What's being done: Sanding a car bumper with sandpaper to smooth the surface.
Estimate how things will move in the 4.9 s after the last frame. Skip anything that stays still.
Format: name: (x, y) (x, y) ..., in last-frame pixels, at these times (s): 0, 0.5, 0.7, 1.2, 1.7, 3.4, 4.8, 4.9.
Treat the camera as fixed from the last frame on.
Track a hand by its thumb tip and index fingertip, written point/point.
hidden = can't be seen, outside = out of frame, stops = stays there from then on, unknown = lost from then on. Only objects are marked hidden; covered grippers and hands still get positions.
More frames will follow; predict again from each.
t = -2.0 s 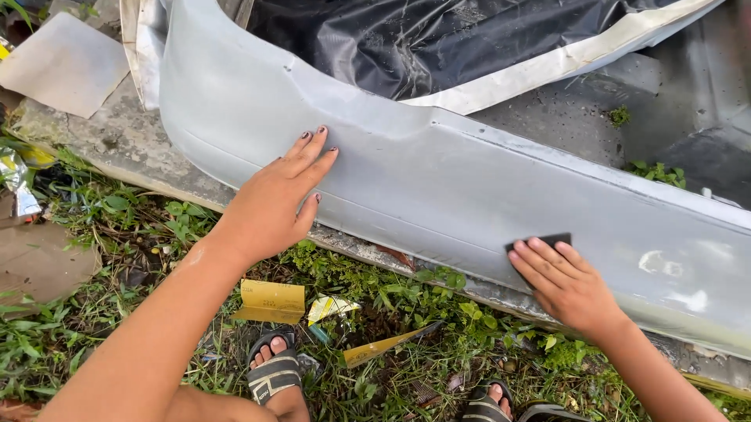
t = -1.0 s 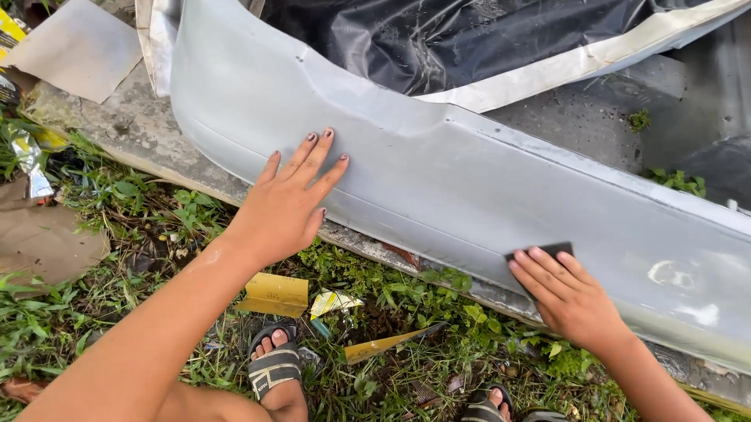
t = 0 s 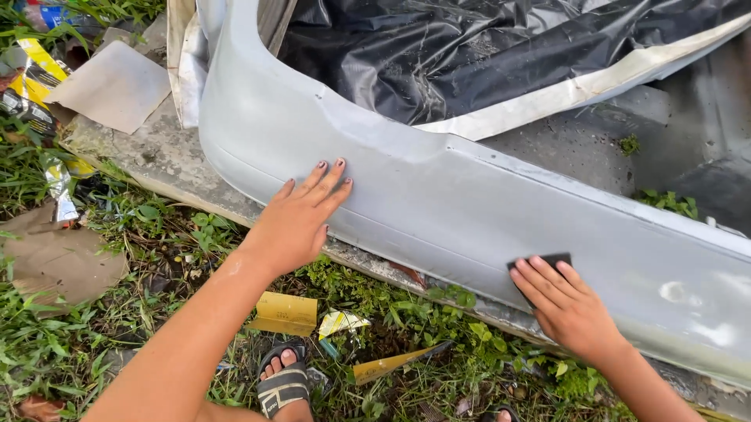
folded black sandpaper: (541, 268) (369, 198) (440, 227) (471, 235) (474, 241) hidden hidden hidden
left hand: (322, 225)/(349, 186) (321, 218)/(347, 181) (334, 227)/(356, 182) (325, 221)/(367, 175) (336, 240)/(361, 181) (487, 282)/(537, 260) (440, 256)/(470, 209) (442, 248)/(472, 203)
right hand: (529, 300)/(508, 272) (377, 226)/(348, 205) (445, 261)/(417, 235) (469, 270)/(444, 243) (474, 275)/(449, 251) unknown

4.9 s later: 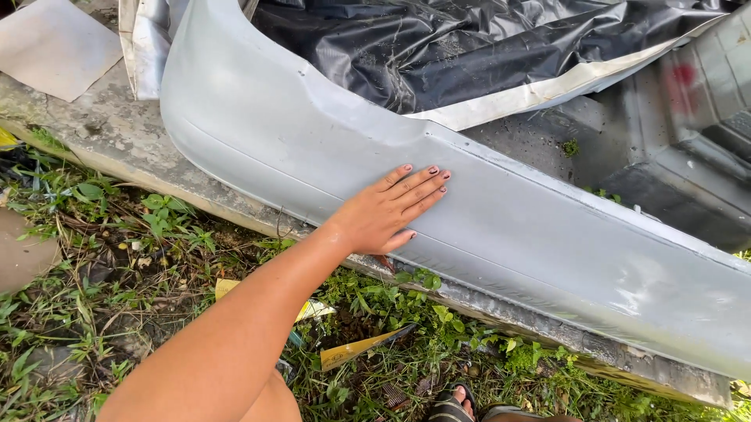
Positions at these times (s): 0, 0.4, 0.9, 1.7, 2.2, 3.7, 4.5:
folded black sandpaper: hidden (522, 172) (581, 164) (585, 183) (532, 211) (510, 206) (429, 156)
left hand: (415, 233)/(445, 189) (414, 234)/(445, 194) (507, 223)/(535, 177) (426, 139)/(434, 93) (406, 125)/(404, 121) (395, 124)/(389, 123) (391, 118)/(394, 122)
right hand: (603, 389)/(601, 408) (541, 171)/(528, 152) (586, 177)/(609, 183) (604, 194)/(611, 167) (520, 237)/(499, 215) (514, 234)/(486, 220) (432, 185)/(403, 169)

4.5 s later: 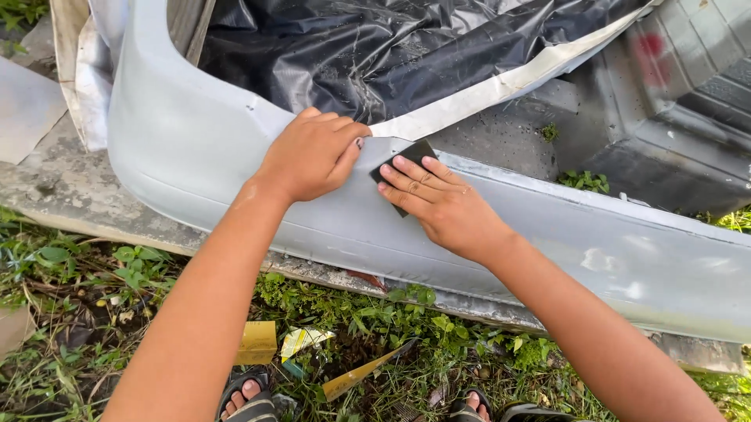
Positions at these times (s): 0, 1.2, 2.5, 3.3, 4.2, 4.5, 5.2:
folded black sandpaper: (406, 171) (449, 180) (510, 201) (455, 171) (500, 214) (488, 213) (478, 190)
left hand: (359, 138)/(364, 140) (382, 151)/(366, 136) (391, 152)/(361, 137) (385, 147)/(364, 136) (380, 148)/(359, 139) (384, 148)/(360, 140) (379, 142)/(361, 142)
right hand: (413, 201)/(380, 188) (453, 211)/(422, 198) (511, 231)/(483, 216) (411, 235)/(421, 174) (466, 280)/(468, 221) (457, 280)/(456, 221) (448, 267)/(446, 199)

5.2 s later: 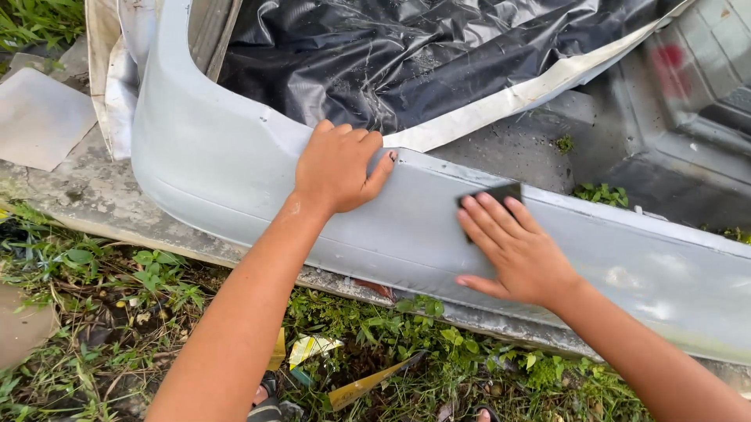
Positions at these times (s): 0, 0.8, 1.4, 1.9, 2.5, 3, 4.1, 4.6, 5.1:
folded black sandpaper: (489, 204) (434, 176) (469, 186) (563, 242) (590, 244) (495, 202) (500, 220) (529, 246) (498, 240)
left hand: (390, 154)/(372, 154) (378, 148)/(370, 153) (380, 145)/(369, 158) (380, 148)/(370, 162) (375, 149)/(360, 166) (374, 146)/(360, 163) (378, 146)/(364, 165) (383, 150)/(367, 161) (381, 152)/(371, 153)
right hand: (458, 281)/(456, 213) (392, 256)/(400, 180) (425, 265)/(434, 193) (526, 306)/(528, 249) (547, 308)/(558, 247) (463, 276)/(464, 212) (469, 288)/(466, 230) (484, 297)/(495, 249) (461, 290)/(463, 250)

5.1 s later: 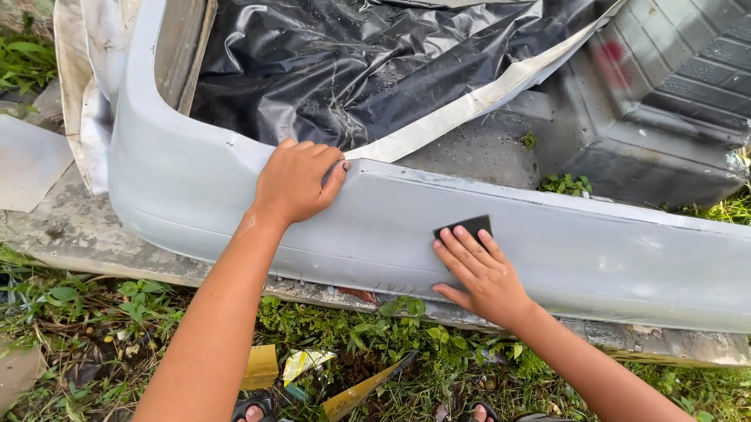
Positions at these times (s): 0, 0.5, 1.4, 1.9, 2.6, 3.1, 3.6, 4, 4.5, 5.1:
folded black sandpaper: (464, 234) (477, 298) hidden hidden (616, 313) (441, 142) (516, 197) (517, 203) (509, 202) (447, 230)
left hand: (345, 163)/(337, 165) (341, 165)/(334, 169) (342, 165)/(338, 168) (342, 163)/(338, 167) (354, 170)/(336, 172) (370, 196)/(340, 167) (397, 200)/(413, 158) (397, 240)/(415, 195) (300, 250)/(297, 194) (292, 187)/(270, 146)
right hand: (436, 286)/(432, 247) (481, 328)/(460, 319) unknown

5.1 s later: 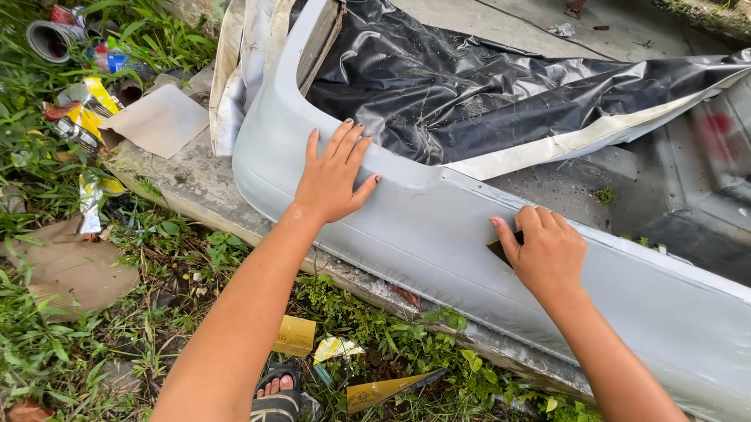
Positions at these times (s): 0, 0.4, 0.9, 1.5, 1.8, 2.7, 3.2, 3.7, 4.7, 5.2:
folded black sandpaper: (508, 247) (510, 255) (483, 240) (406, 193) (471, 221) (403, 189) (483, 223) (504, 230) (414, 184) (484, 225)
left hand: (378, 177)/(368, 140) (376, 178)/(366, 139) (374, 167)/(360, 140) (363, 153)/(365, 136) (361, 150)/(362, 133) (344, 146)/(355, 130) (348, 148)/(358, 132) (348, 146)/(357, 132) (360, 150)/(359, 136) (355, 146)/(356, 133)
right hand: (498, 222)/(524, 233) (514, 222)/(532, 233) (497, 201)/(508, 216) (395, 151)/(415, 165) (464, 185)/(484, 202) (388, 149)/(413, 166) (475, 182)/(500, 207) (503, 187)/(523, 215) (409, 145)/(429, 161) (473, 190)/(501, 212)

